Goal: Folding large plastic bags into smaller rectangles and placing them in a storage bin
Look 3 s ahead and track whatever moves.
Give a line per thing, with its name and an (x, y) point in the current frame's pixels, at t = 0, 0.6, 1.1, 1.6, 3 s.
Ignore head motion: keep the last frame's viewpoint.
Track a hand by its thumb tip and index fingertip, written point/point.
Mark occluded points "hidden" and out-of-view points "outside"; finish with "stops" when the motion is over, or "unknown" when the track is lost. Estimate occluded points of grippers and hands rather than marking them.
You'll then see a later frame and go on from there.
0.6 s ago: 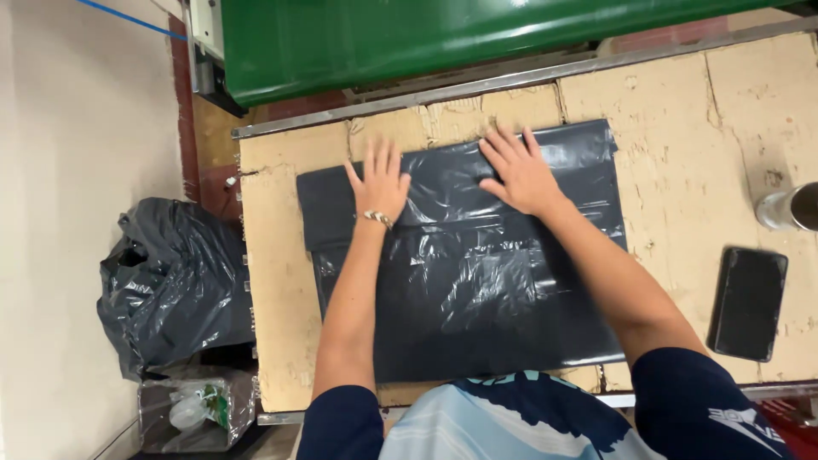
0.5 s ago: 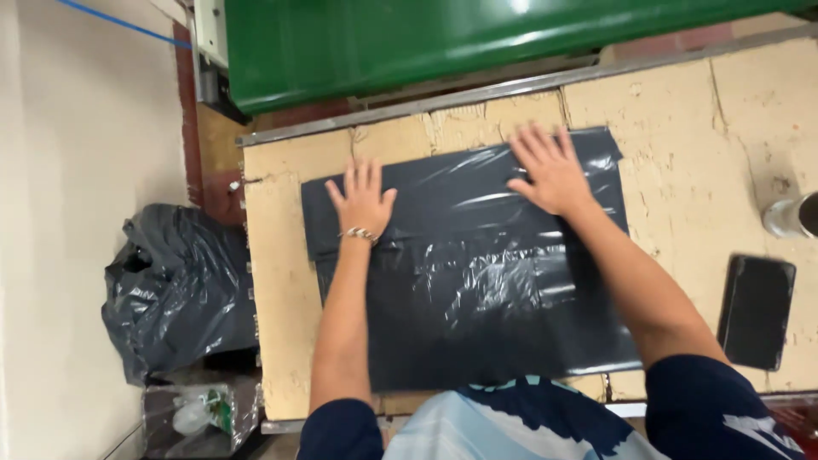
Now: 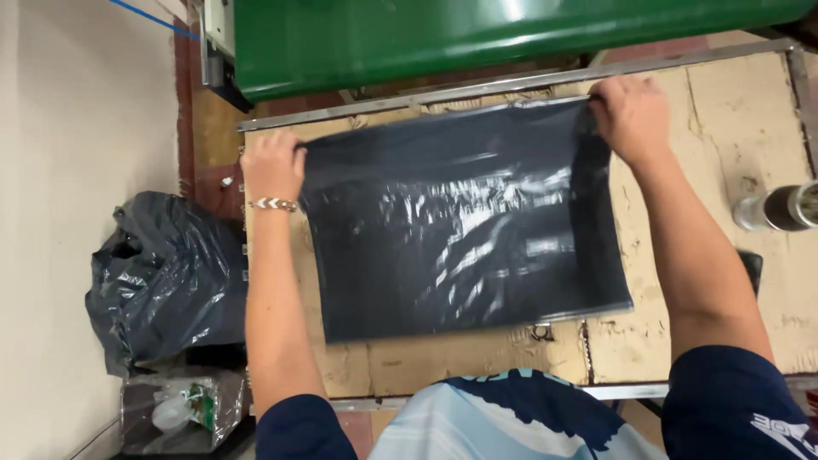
flat black plastic bag: (463, 220) (460, 240) (458, 251) (463, 250) (472, 298)
left hand: (304, 154)/(300, 146) (337, 306)/(339, 308) (405, 293)/(398, 275) (456, 249)/(447, 219) (427, 257)/(439, 285)
right hand: (593, 106)/(597, 96) (604, 257)/(609, 254) (504, 297)/(511, 274) (460, 237)/(470, 200) (496, 341)/(491, 349)

